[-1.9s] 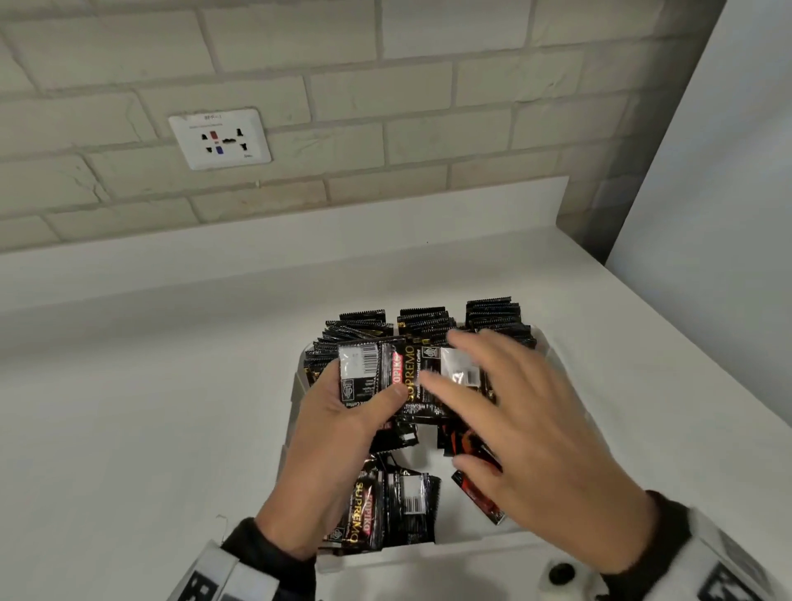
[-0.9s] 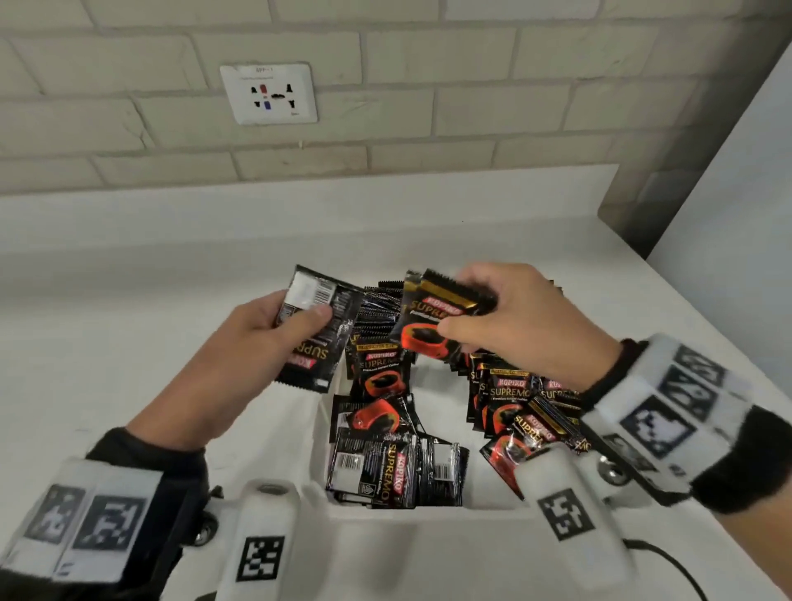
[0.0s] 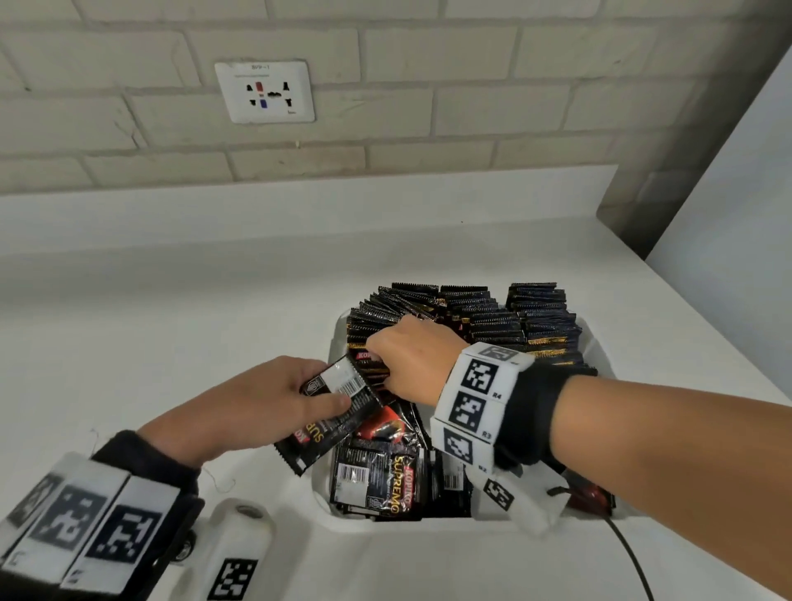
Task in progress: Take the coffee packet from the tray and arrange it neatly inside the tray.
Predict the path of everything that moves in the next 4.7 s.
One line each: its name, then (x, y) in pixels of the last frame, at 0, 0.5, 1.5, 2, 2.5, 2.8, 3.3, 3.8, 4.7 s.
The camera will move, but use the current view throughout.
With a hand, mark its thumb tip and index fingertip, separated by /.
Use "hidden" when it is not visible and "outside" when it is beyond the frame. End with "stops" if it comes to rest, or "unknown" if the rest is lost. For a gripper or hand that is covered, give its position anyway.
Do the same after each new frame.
black Kopiko coffee packet: (328, 414) (342, 382) (539, 351) (547, 388) (515, 394) (515, 394) (515, 394) hidden hidden
black Kopiko coffee packet: (534, 460) (534, 460) (534, 460) (534, 460) (555, 454) (553, 459) (540, 459) (533, 440) (504, 431)
left hand: (352, 393)/(357, 400) (369, 368)/(364, 369) (517, 334)/(497, 342) (569, 390)/(573, 371) (518, 448)/(508, 447) (525, 477)/(530, 473) (518, 480)/(526, 463) (535, 422)/(511, 383) (496, 391)/(482, 370)
right hand: (396, 360)/(389, 364) (406, 342)/(395, 324) (569, 325)/(563, 310) (547, 398)/(539, 356) (557, 436)/(592, 422) (553, 431)/(569, 412) (526, 427)/(514, 387) (519, 413)/(510, 383) (570, 400)/(559, 359)

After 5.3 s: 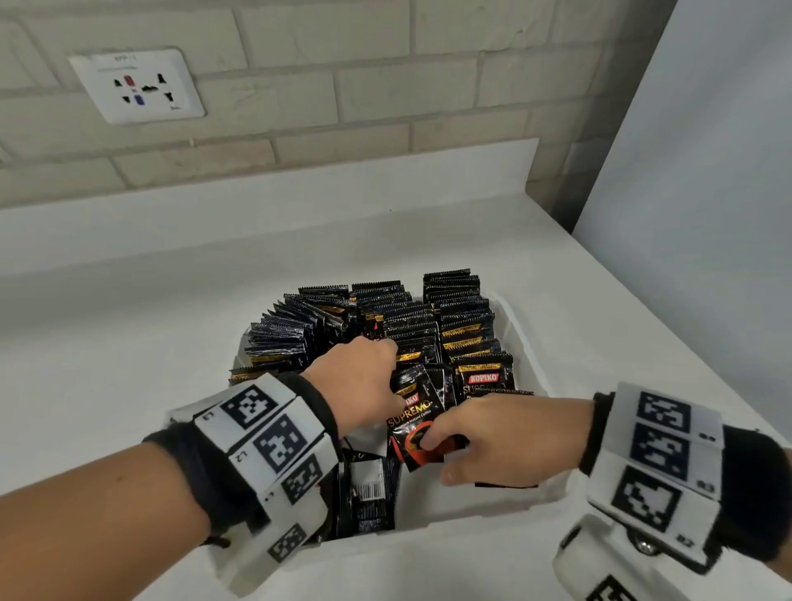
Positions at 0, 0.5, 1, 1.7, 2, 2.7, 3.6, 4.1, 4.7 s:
black Kopiko coffee packet: (416, 419) (406, 409) (415, 453) (437, 477) stops
bunch of black coffee packets: (359, 491) (359, 491) (359, 491) (359, 491) (359, 491) (270, 496) (267, 494) (262, 511) (229, 418)
left hand: (405, 392)/(392, 364) (392, 384)/(377, 354) (367, 351)/(351, 336) (266, 491)/(268, 405) (262, 401)/(271, 341) (294, 395)/(313, 290) (293, 379)/(317, 291) (296, 394)/(317, 298) (268, 362)/(280, 267)
right hand: (425, 471)/(411, 452) (405, 443)/(386, 417) (418, 453)/(394, 434) (311, 472)/(306, 449) (299, 472)/(309, 430) (295, 506)/(298, 412) (277, 500)/(294, 419) (286, 520)/(259, 433) (268, 407)/(258, 335)

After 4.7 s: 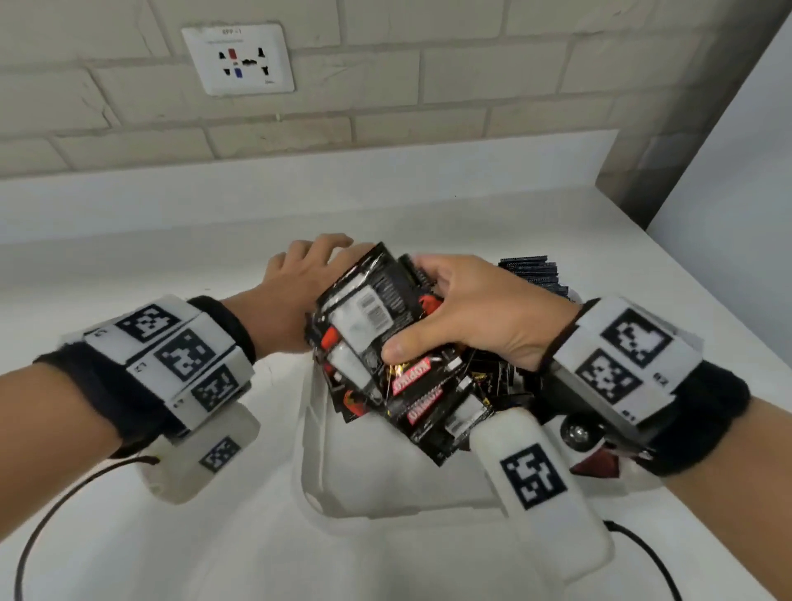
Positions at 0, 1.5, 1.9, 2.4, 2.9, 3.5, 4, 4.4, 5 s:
bunch of black coffee packets: (396, 353) (424, 326) (348, 258) (408, 283) (448, 298) (432, 346) (458, 369) (545, 327) (555, 329)
left hand: (355, 327)/(371, 238) (430, 303)/(418, 277) (338, 242)/(336, 233) (410, 292)/(406, 277) (484, 325)/(465, 287) (391, 252)/(403, 234) (450, 309)/(461, 292) (332, 270)/(334, 265) (381, 285)/(359, 277)
right hand: (380, 361)/(366, 295) (512, 300)/(493, 261) (423, 429)/(416, 337) (456, 331)/(424, 295) (496, 333)/(478, 294) (466, 374)/(446, 344) (478, 378)/(453, 342) (593, 332)/(552, 299) (645, 371)/(569, 299)

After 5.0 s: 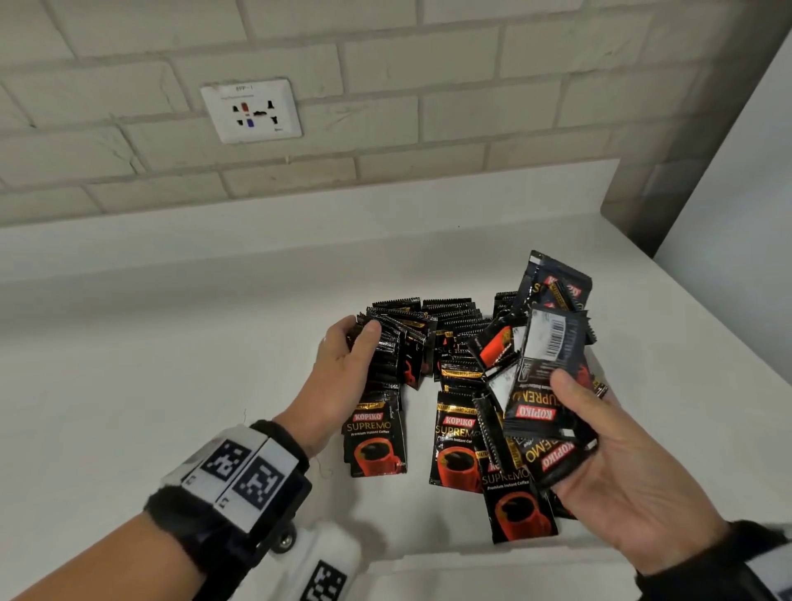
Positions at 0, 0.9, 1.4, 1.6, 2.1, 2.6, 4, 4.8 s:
bunch of black coffee packets: (542, 369) (601, 349) (599, 343) (600, 344) (467, 375) (433, 385) (408, 389) (401, 398)
black Kopiko coffee packet: hidden hidden hidden hidden (468, 375) (439, 393) (461, 448) (444, 481)
left hand: (374, 322)/(357, 312) (434, 335)/(459, 321) (413, 320)/(417, 326) (420, 319)/(416, 318) (496, 387)/(457, 307) (462, 416)/(456, 363) (433, 412)/(449, 389) (431, 412)/(449, 402)
right hand: (611, 425)/(551, 342) (646, 375)/(600, 332) (627, 361)/(597, 327) (621, 354)/(591, 328) (479, 379)/(468, 335) (458, 369)/(479, 346) (448, 408)/(475, 372) (438, 438)/(479, 444)

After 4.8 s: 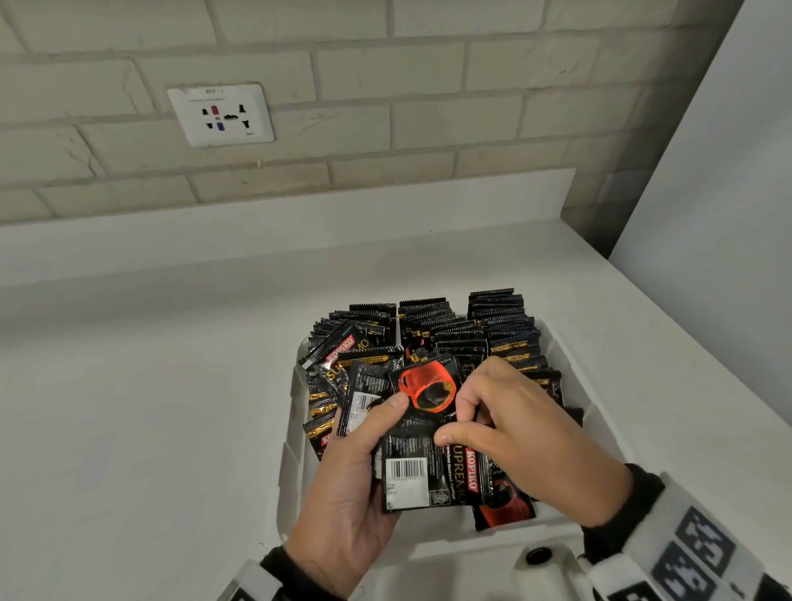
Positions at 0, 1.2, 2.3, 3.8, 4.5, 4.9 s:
bunch of black coffee packets: (386, 394) (392, 397) (377, 371) (137, 318) (196, 336) (312, 354)
black Kopiko coffee packet: (431, 471) (432, 397) (448, 404) (343, 452) (375, 474) (375, 474)
black Kopiko coffee packet: hidden hidden hidden (213, 321) (252, 346) (364, 378)
left hand: (416, 405)/(431, 396) (418, 410)/(439, 405) (412, 398)/(408, 361) (129, 299)/(149, 281) (194, 319)/(219, 320) (325, 341)/(333, 325)
right hand: (423, 431)/(463, 433) (467, 377)/(455, 393) (454, 377)/(456, 331) (349, 409)/(335, 407) (406, 341)/(391, 326) (469, 403)/(469, 402)

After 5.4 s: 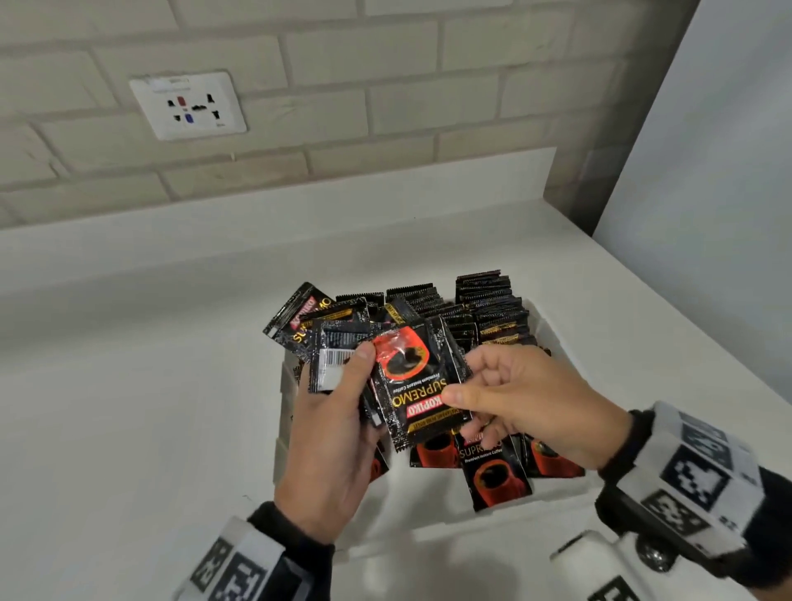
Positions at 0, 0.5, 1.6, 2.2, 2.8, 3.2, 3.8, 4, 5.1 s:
bunch of black coffee packets: (356, 357) (354, 320) (350, 334) (331, 335) (338, 337) (352, 334) (351, 339) (345, 338) (279, 317)
black Kopiko coffee packet: (416, 380) (420, 342) (443, 353) (535, 272) (479, 414) (443, 371) (441, 378) (438, 380) (492, 451)
black Kopiko coffee packet: hidden hidden (406, 346) (401, 355) (410, 362) (404, 361) (410, 373) (406, 375) (467, 446)
left hand: (369, 342)/(378, 325) (386, 320)/(377, 285) (394, 344)/(375, 311) (366, 344)/(350, 319) (381, 351)/(362, 321) (409, 355)/(392, 314) (402, 351)/(380, 322) (395, 350)/(372, 319) (314, 321)/(293, 283)
right hand: (432, 392)/(442, 371) (429, 366)/(430, 333) (433, 354)/(449, 357) (538, 300)/(558, 246) (456, 401)/(442, 349) (422, 356)/(430, 300) (424, 364)/(440, 306) (421, 365)/(433, 315) (497, 478)/(460, 433)

